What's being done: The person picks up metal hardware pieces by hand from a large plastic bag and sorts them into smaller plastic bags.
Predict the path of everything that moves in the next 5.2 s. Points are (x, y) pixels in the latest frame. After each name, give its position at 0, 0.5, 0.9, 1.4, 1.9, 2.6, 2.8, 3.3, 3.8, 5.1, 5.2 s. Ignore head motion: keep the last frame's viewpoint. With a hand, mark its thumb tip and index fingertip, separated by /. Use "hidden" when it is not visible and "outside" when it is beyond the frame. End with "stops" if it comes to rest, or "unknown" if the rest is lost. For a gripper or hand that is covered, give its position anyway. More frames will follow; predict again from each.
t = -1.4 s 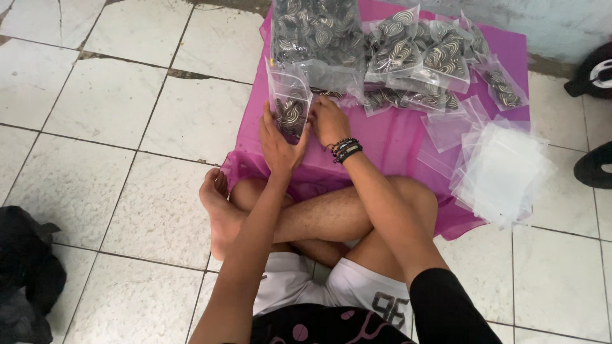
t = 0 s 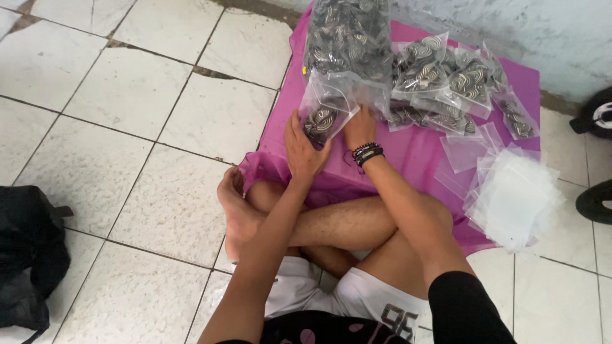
dark spiral-striped piece: hidden hidden hidden (384, 119) (349, 93) (330, 105) (329, 106) (325, 114) (322, 116) stops
right hand: (347, 112)/(348, 107) (350, 108)/(349, 114) (355, 112)/(353, 105) (386, 123)/(386, 115) (347, 97)/(344, 87) (338, 89)/(341, 88) (334, 94)/(333, 80) (330, 105)/(328, 72) (355, 126)/(355, 120) (358, 114)/(359, 119) (355, 113)/(360, 119)

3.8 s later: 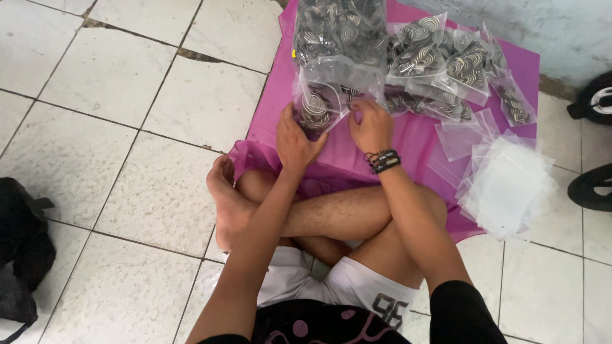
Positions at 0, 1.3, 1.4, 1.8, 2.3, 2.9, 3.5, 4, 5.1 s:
small clear zip bag of striped pieces: (317, 106) (316, 108) (316, 108) (314, 109) (315, 111) (317, 109) (311, 110) (308, 115) (322, 110)
dark spiral-striped piece: hidden hidden hidden hidden (347, 97) (327, 85) (323, 92) (319, 103) hidden
right hand: (350, 113)/(350, 106) (353, 100)/(354, 105) (350, 98)/(355, 104) (345, 95)/(352, 103) (351, 106)/(350, 104) (330, 92)/(333, 84) (309, 93)/(308, 87) (301, 111)/(310, 98) (334, 97)/(346, 119)

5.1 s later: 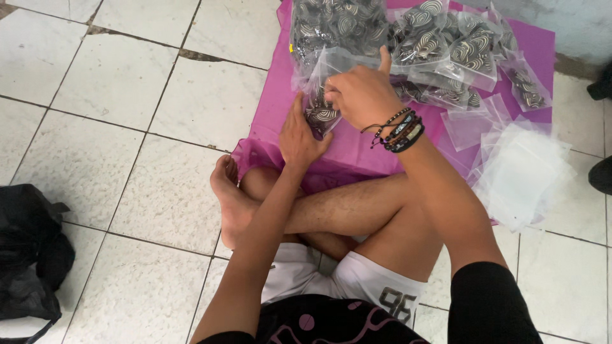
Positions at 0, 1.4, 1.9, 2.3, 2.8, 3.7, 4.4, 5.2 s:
small clear zip bag of striped pieces: (320, 103) (321, 110) (333, 105) (328, 108) (317, 112) (308, 112) (313, 115) (315, 115)
left hand: (330, 131)/(299, 95) (347, 133)/(303, 86) (357, 114)/(337, 66) (344, 138)/(297, 85) (338, 139)/(290, 90) (332, 137)/(283, 96) (336, 138)/(290, 97) (336, 139)/(290, 100)
right hand: (331, 89)/(343, 111) (320, 124)/(344, 121) (312, 129)/(339, 132) (339, 86)/(337, 86) (339, 83)/(340, 76) (328, 81)/(338, 92) (340, 87)/(339, 88) (348, 86)/(347, 88)

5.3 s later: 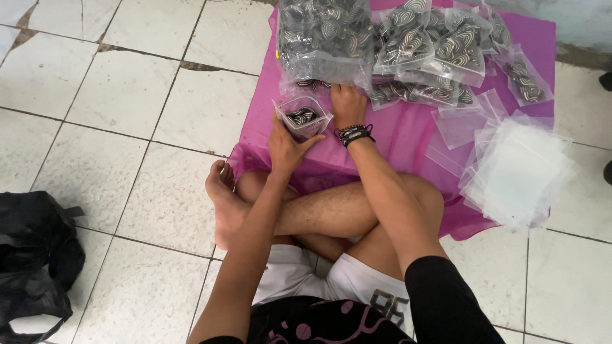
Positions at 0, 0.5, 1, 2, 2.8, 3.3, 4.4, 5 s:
dark spiral-striped piece: hidden (331, 87) (341, 93) (301, 107) (314, 118) hidden hidden hidden
right hand: (337, 88)/(336, 90) (334, 93)/(334, 91) (344, 103)/(348, 91) (310, 109)/(317, 113) (290, 111)/(296, 105) (342, 108)/(342, 107) (321, 78)/(320, 73) (332, 93)/(335, 104)

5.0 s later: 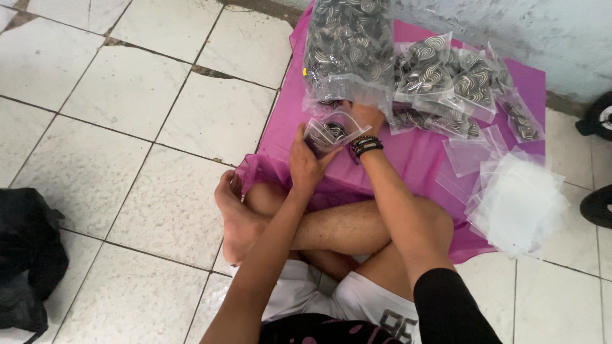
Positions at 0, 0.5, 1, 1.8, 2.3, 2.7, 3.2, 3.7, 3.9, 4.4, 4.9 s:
small clear zip bag of striped pieces: (332, 132) (331, 132) (327, 131) (321, 131) (318, 132) (319, 131) (318, 131) (330, 130) (330, 131) (322, 133) (323, 141)
dark spiral-striped piece: hidden hidden hidden hidden hidden hidden hidden (383, 108) (383, 101) (339, 129) hidden
right hand: (350, 113)/(352, 124) (348, 102)/(351, 115) (345, 106)/(349, 121) (341, 104)/(341, 118) (335, 106)/(343, 117) (335, 106)/(340, 114) (342, 107)/(345, 113) (381, 109)/(383, 110) (384, 106)/(386, 103) (339, 126)/(341, 113) (353, 135)/(355, 133)

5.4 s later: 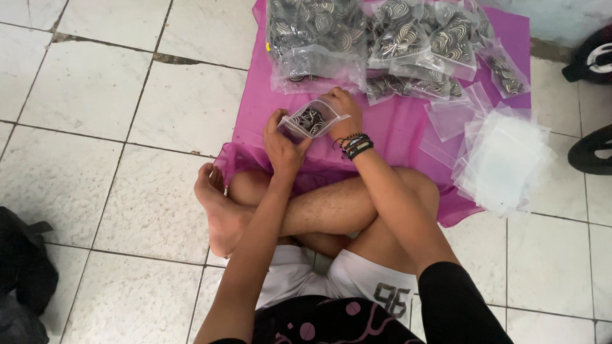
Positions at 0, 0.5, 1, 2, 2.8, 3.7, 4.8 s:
small clear zip bag of striped pieces: (311, 121) (312, 118) (310, 114) (303, 114) (287, 91) (291, 89) (293, 90)
small dark chip: (333, 94) (350, 74) hidden hidden hidden hidden hidden
left hand: (314, 133)/(278, 112) (313, 133)/(279, 112) (316, 129)/(280, 112) (314, 129)/(275, 115) (302, 115)/(262, 94) (313, 107)/(267, 86) (308, 110)/(267, 93)
right hand: (313, 102)/(322, 102) (350, 77)/(357, 75) (343, 68)/(334, 83) (310, 75)/(321, 83) (315, 83)/(317, 89) (325, 83)/(325, 86) (300, 67)/(298, 54)

